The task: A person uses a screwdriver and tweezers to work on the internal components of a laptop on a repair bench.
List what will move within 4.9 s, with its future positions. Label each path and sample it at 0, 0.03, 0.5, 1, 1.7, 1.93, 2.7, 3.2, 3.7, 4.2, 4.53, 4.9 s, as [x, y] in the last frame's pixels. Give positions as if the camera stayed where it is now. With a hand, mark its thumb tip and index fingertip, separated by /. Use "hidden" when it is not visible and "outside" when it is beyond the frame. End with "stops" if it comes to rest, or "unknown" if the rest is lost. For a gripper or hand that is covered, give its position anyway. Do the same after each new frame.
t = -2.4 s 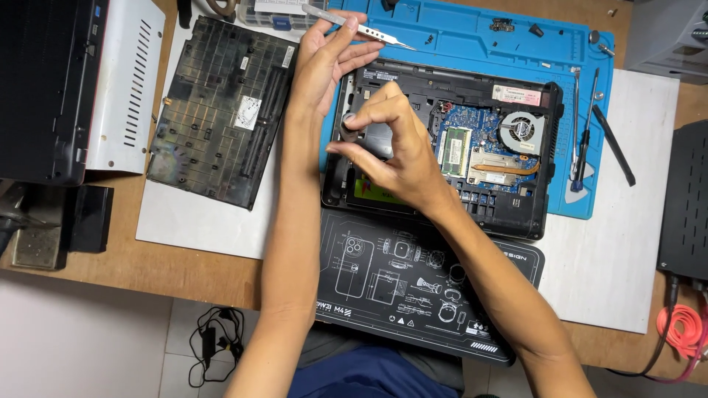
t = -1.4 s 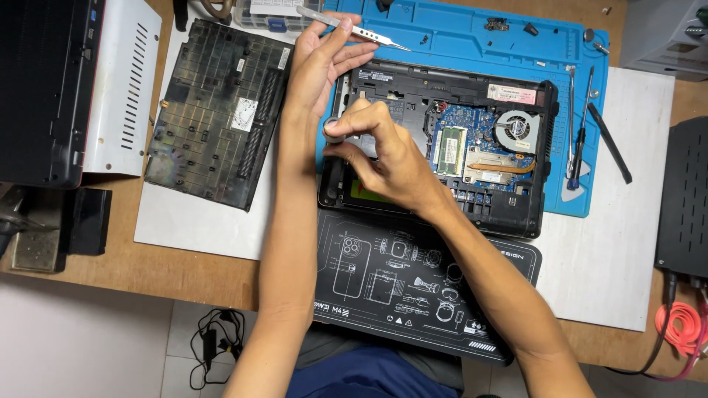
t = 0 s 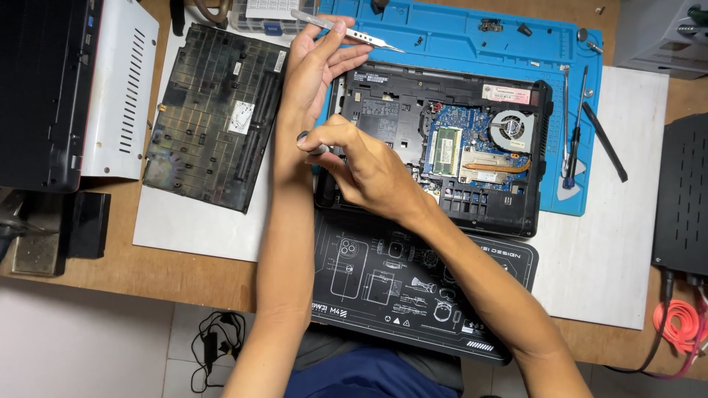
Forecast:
silver metal tweezers: [347, 32] [348, 32] [353, 30] [354, 32] [395, 37] [399, 40] [379, 30] [374, 30] [382, 31] [385, 38] [396, 43] [399, 42]
black and white precision screwdriver: [317, 147] [318, 147] [319, 149] [338, 142] [570, 28] [569, 28] [552, 32] [544, 34] [547, 35] [545, 34] [543, 34] [525, 31]
left hand: [342, 24]/[350, 23] [343, 24]/[350, 23] [352, 24]/[357, 21] [358, 25]/[362, 22] [407, 40]/[413, 35] [408, 43]/[417, 33] [389, 30]/[390, 30] [386, 28]/[385, 29] [391, 30]/[392, 29] [386, 44]/[395, 42] [397, 48]/[405, 48] [399, 46]/[407, 44]
right hand: [319, 156]/[311, 142] [319, 156]/[312, 141] [315, 157]/[306, 118] [324, 154]/[331, 137] [588, 6]/[618, 8] [583, 7]/[610, 13] [556, 20]/[577, 20] [547, 24]/[569, 26] [546, 22]/[568, 22] [542, 22]/[564, 25] [540, 23]/[563, 25] [523, 25]/[542, 16]

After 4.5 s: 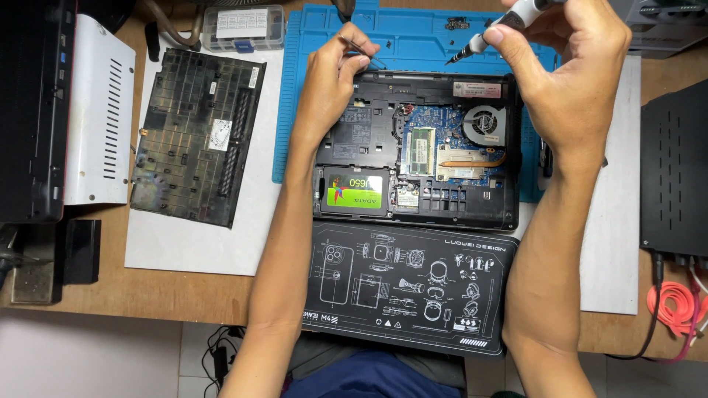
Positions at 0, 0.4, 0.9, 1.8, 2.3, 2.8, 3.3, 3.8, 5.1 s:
black and white precision screwdriver: [492, 33] [477, 31] [464, 38] [466, 40] [466, 39] [463, 39] [464, 41] [461, 42] [414, 55]
left hand: [362, 57]/[369, 56] [364, 55]/[371, 52] [365, 51]/[371, 49] [369, 52]/[375, 50] [362, 45]/[367, 42] [360, 45]/[365, 44] [366, 48]/[372, 49] [373, 49]/[378, 49] [358, 44]/[366, 42]
right hand: [488, 22]/[509, 23] [474, 25]/[491, 16] [458, 36]/[467, 23] [458, 37]/[468, 23] [458, 38]/[469, 23] [456, 38]/[467, 24] [456, 38]/[467, 25] [455, 39]/[464, 29] [409, 60]/[415, 45]

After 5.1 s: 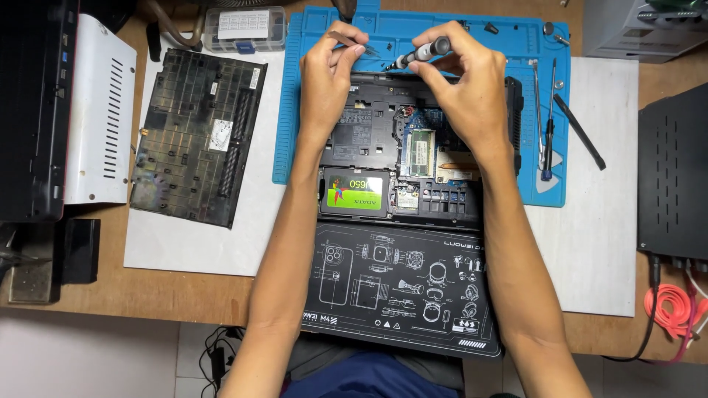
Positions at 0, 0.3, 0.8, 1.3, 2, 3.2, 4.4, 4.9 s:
silver metal tweezers: [354, 44] [349, 40] [330, 32] [331, 33] [338, 39] stops
black and white precision screwdriver: [415, 56] [427, 49] [437, 48] [459, 27] [482, 20] [473, 25] [465, 32] [459, 35]
left hand: [360, 45]/[367, 43] [357, 43]/[363, 40] [324, 28]/[321, 21] [323, 32]/[315, 22] [332, 37]/[325, 27] [333, 36]/[324, 29] [340, 38]/[326, 30] [339, 37]/[326, 30]
right hand: [410, 61]/[416, 46] [420, 56]/[425, 40] [431, 54]/[437, 38] [461, 30]/[474, 15] [510, 8]/outside [497, 11]/outside [492, 15]/outside [485, 16]/outside

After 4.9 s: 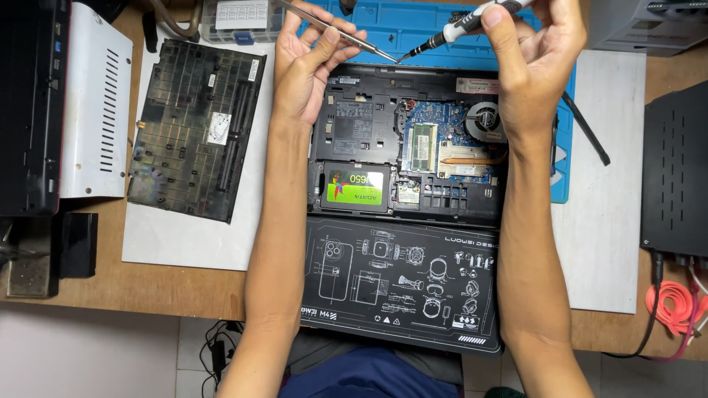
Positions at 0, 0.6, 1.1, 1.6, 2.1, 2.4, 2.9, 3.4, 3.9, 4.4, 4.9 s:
silver metal tweezers: [337, 33] [337, 34] [339, 30] [328, 22] [345, 22] [342, 22] [339, 22] [328, 20] stops
black and white precision screwdriver: [465, 25] [464, 26] [465, 25] [500, 27] [540, 177] [526, 177] [500, 184] [504, 176] [504, 184] [503, 185] [502, 178]
left hand: [340, 28]/[327, 21] [340, 29]/[327, 21] [341, 30]/[330, 19] [325, 20]/[316, 2] [337, 17]/outside [334, 16]/outside [335, 18]/outside [333, 17]/[324, 6] stops
right hand: [492, 6]/outside [486, 8]/outside [485, 11]/outside [529, 10]/outside [534, 177]/[592, 175] [528, 180]/[568, 176] [479, 185]/[535, 183] [510, 186]/[538, 179] [494, 189]/[543, 187] [494, 189]/[541, 187] [506, 191]/[533, 185]

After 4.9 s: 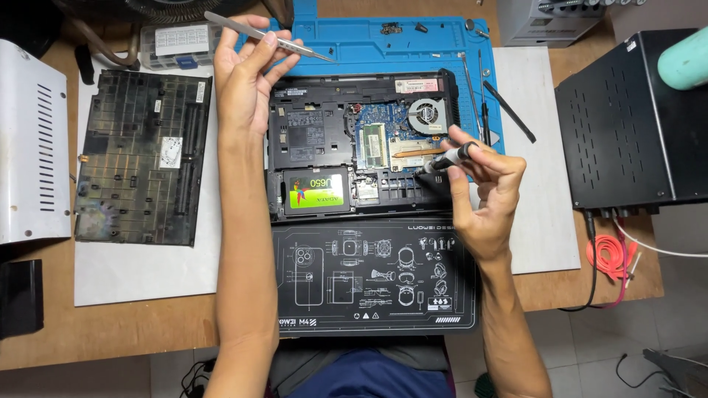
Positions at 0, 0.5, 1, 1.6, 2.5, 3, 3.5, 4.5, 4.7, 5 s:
silver metal tweezers: [269, 39] [268, 37] [269, 38] [266, 38] [266, 39] [263, 39] [267, 42] [289, 50] stops
black and white precision screwdriver: [447, 159] [442, 160] [449, 159] [446, 158] [535, 61] [503, 21] [489, 32] [489, 37] [490, 36] [482, 34]
left hand: [273, 35]/[264, 26] [272, 34]/[264, 25] [271, 34]/[264, 28] [270, 35]/[262, 28] [269, 34]/[261, 26] [269, 38]/[259, 28] [272, 39]/[262, 30] [295, 45]/[286, 38] stops
right hand: [453, 170]/[473, 161] [443, 166]/[470, 157] [445, 161]/[481, 150] [442, 164]/[476, 153] [530, 53]/[572, 28] [505, 16]/outside [487, 28]/[498, 8] [493, 30]/[503, 15] [487, 31]/[509, 14] [474, 30]/[493, 14]

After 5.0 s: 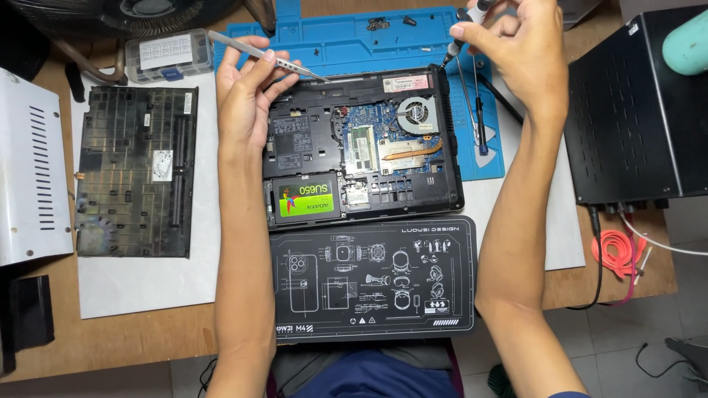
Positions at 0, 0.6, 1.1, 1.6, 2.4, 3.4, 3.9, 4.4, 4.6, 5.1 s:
right hand: [458, 24]/[477, 6] [476, 15]/[477, 5] [456, 20]/outside [472, 14]/outside [480, 8]/outside [482, 9]/outside [479, 8]/outside [482, 11]/outside [490, 9]/outside [493, 11]/[492, 0]

